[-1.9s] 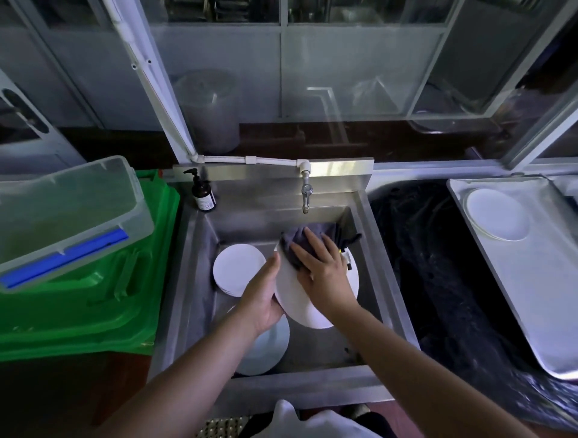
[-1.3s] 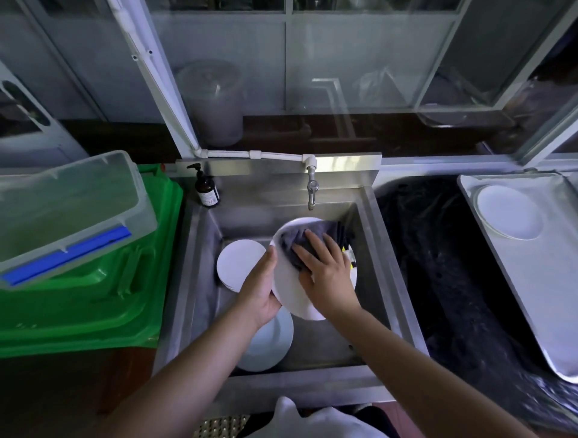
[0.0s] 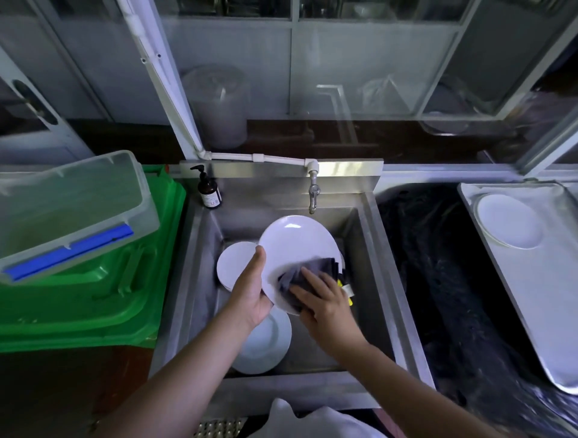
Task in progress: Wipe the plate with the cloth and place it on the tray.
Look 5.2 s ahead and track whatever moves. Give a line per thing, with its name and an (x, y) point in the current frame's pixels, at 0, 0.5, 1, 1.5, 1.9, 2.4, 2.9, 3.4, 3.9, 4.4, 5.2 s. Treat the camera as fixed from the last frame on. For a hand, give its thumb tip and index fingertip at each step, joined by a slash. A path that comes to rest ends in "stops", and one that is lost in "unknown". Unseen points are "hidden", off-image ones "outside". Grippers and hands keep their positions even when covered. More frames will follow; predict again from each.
white plate: (301, 265) (291, 265) (292, 272) (301, 281) (308, 302) (301, 303) (287, 273) (302, 283) (296, 294) (305, 298) (300, 260)
dark grey cloth: (310, 281) (310, 283) (312, 289) (324, 282) (339, 247) (294, 270) (311, 282) (322, 247) (310, 248) (295, 253) (285, 265)
left hand: (260, 246)/(287, 253) (253, 249)/(276, 251) (269, 265)/(269, 260) (300, 301)/(311, 291) (302, 286)/(307, 284) (263, 256)/(304, 267) (255, 255)/(278, 259) (277, 261)/(298, 263) (270, 265)/(289, 266) (273, 258)/(297, 261) (271, 250)/(297, 254)
right hand: (304, 306)/(291, 287) (302, 310)/(295, 286) (320, 303)/(306, 286) (334, 285)/(315, 277) (351, 259)/(338, 232) (303, 292)/(281, 270) (319, 310)/(298, 288) (332, 267)/(311, 238) (314, 278)/(296, 240) (274, 273)/(282, 244) (270, 290)/(280, 255)

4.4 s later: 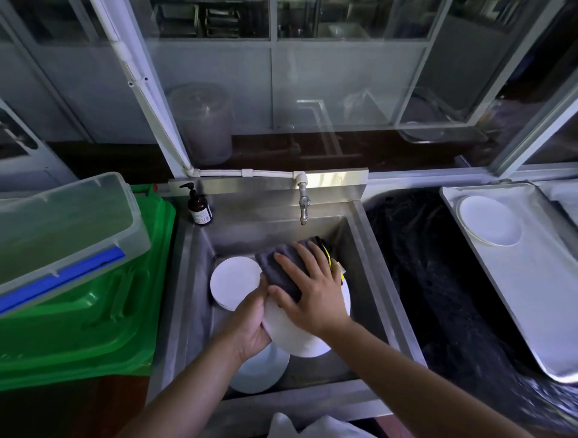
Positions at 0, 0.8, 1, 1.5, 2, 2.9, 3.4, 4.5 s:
white plate: (305, 309) (297, 271) (286, 265) (293, 262) (306, 289) (288, 283) (309, 315) (300, 260)
dark grey cloth: (293, 265) (283, 277) (304, 278) (321, 268) (302, 244) (306, 282) (314, 267) (313, 292)
left hand: (271, 271)/(294, 272) (268, 263)/(294, 265) (252, 251)/(282, 254) (265, 249)/(291, 252) (272, 263)/(294, 263) (280, 271)/(280, 259) (298, 283)/(299, 292) (261, 246)/(275, 250)
right hand: (273, 286)/(279, 256) (270, 303)/(278, 268) (289, 299)/(298, 266) (312, 279)/(324, 255) (294, 256)/(296, 228) (319, 292)/(304, 267) (323, 284)/(316, 255) (334, 314)/(306, 297)

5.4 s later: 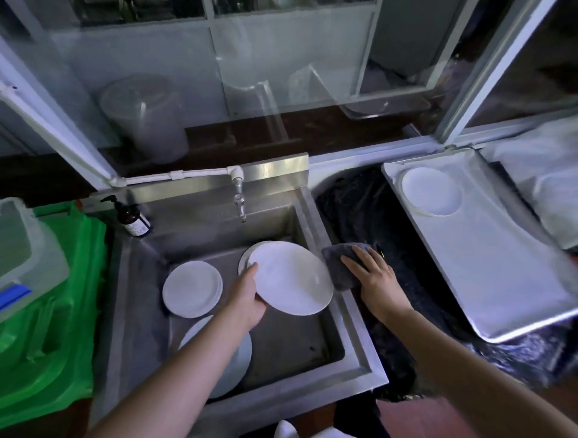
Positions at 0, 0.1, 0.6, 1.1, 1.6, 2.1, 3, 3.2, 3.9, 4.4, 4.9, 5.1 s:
white plate: (290, 277) (309, 273) (398, 227) (423, 198) (431, 192) stops
dark grey cloth: (349, 264) (368, 258) (468, 223) (492, 215) (491, 224) (476, 225) (259, 272) (244, 292) (249, 302) (255, 298) (265, 290) (267, 290)
white plate: (191, 288) (191, 288) (191, 288) (191, 288) (191, 288) (191, 288) (191, 288) (191, 288) (189, 284) (195, 272) (216, 274) (223, 288)
left hand: (260, 265)/(263, 268) (287, 263)/(285, 262) (397, 216)/(387, 214) (433, 196)/(429, 190) (433, 196)/(424, 192) (427, 196)/(429, 192) (211, 283)/(215, 290) (186, 307)/(188, 310) (178, 303)/(177, 305) (187, 282)/(187, 279) (202, 272)/(204, 264) (209, 280)/(211, 272)
right hand: (367, 288)/(346, 261) (389, 282)/(368, 256) (490, 250)/(465, 220) (507, 240)/(490, 213) (504, 248)/(490, 221) (494, 246)/(474, 221) (275, 274)/(259, 262) (268, 309)/(252, 297) (264, 309)/(250, 298) (267, 303)/(255, 290) (277, 293)/(266, 281) (280, 293)/(267, 280)

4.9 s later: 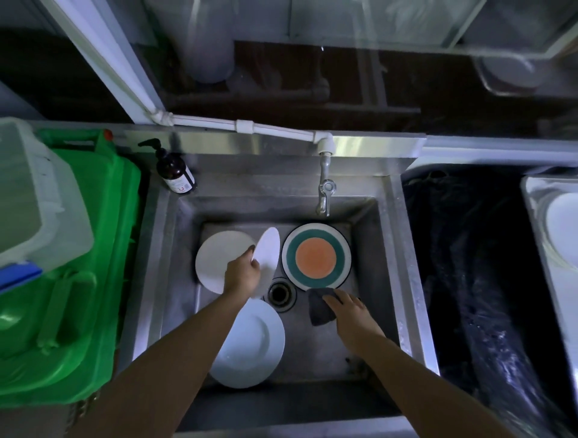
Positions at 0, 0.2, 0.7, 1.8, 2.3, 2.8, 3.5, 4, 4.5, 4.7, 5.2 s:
dark grey cloth: (325, 305) (332, 312) (335, 338) (340, 319) (309, 359) (322, 367) (352, 342) (379, 333) (332, 377) (319, 373) (363, 318)
white plate: (265, 262) (274, 288) (341, 337) (308, 370) (319, 354) (330, 345) (346, 340) (334, 343) (335, 326) (330, 333) (341, 332)
left hand: (251, 260)/(253, 247) (262, 280)/(263, 266) (301, 338)/(317, 331) (245, 378)/(283, 359) (259, 374)/(283, 345) (271, 352)/(316, 357) (291, 351)/(331, 328) (274, 347)/(312, 327) (279, 334)/(317, 322) (259, 332)/(312, 320) (289, 339)/(323, 312)
right hand: (342, 316)/(327, 292) (350, 322)/(333, 297) (343, 377)/(324, 334) (349, 357)/(321, 304) (297, 395)/(278, 358) (305, 414)/(296, 370) (323, 370)/(325, 328) (339, 356)/(353, 307) (296, 414)/(312, 351) (318, 412)/(321, 350) (339, 332)/(358, 279)

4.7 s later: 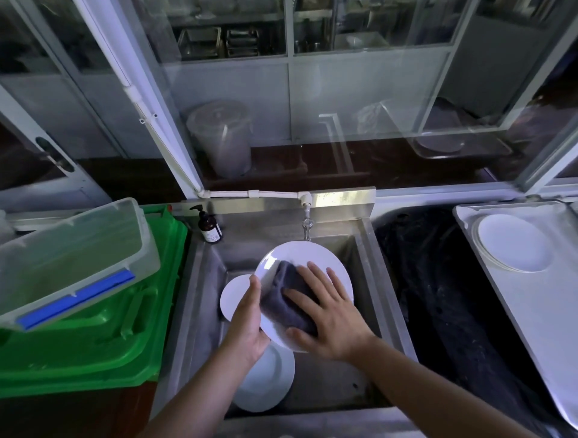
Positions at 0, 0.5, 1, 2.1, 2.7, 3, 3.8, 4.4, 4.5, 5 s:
dark grey cloth: (289, 298) (312, 269) (295, 288) (297, 276) (295, 276) (308, 265) (300, 287) (289, 291) (277, 293) (270, 297)
white plate: (303, 295) (309, 291) (308, 289) (301, 305) (294, 305) (285, 286) (280, 256) (267, 257) (269, 260) (259, 273)
left hand: (255, 273)/(288, 278) (269, 270)/(293, 272) (268, 272)/(288, 274) (267, 283)/(284, 281) (254, 287)/(272, 286) (249, 271)/(268, 270) (234, 243)/(255, 245) (222, 252)/(242, 247) (225, 256)/(243, 252) (220, 259)/(239, 265)
right hand: (291, 322)/(289, 284) (298, 275)/(309, 249) (281, 307)/(284, 276) (289, 286)/(287, 251) (279, 273)/(281, 253) (293, 264)/(295, 245) (295, 307)/(281, 287) (284, 312)/(278, 289) (273, 315)/(267, 292) (254, 337)/(265, 287)

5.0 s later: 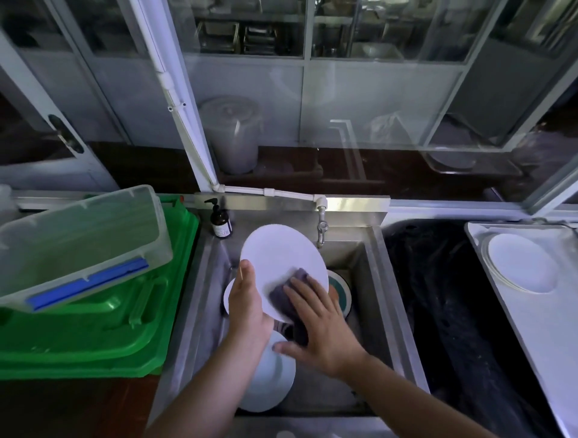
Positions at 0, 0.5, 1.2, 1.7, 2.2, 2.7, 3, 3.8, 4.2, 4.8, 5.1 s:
dark grey cloth: (294, 297) (316, 297) (342, 252) (306, 275) (329, 282) (299, 264) (303, 261) (308, 291) (329, 262) (305, 271) (326, 286)
white plate: (284, 273) (302, 290) (314, 308) (310, 316) (296, 284) (311, 308) (309, 309) (302, 291) (317, 300) (308, 277) (296, 270)
left hand: (248, 255)/(261, 263) (274, 286)/(265, 263) (317, 300)/(318, 301) (280, 270)/(315, 281) (268, 266)/(296, 271) (289, 278)/(308, 282) (291, 279)/(311, 283) (273, 272)/(303, 279) (293, 270)/(315, 278) (280, 254)/(310, 263) (260, 251)/(292, 257)
right hand: (277, 337)/(288, 287) (315, 303)/(311, 295) (337, 267)/(332, 234) (302, 289)/(299, 268) (324, 299)/(323, 279) (297, 274)/(293, 255) (301, 268)/(303, 248) (298, 311)/(297, 288) (331, 256)/(331, 238) (303, 283)/(305, 259) (316, 305)/(318, 279)

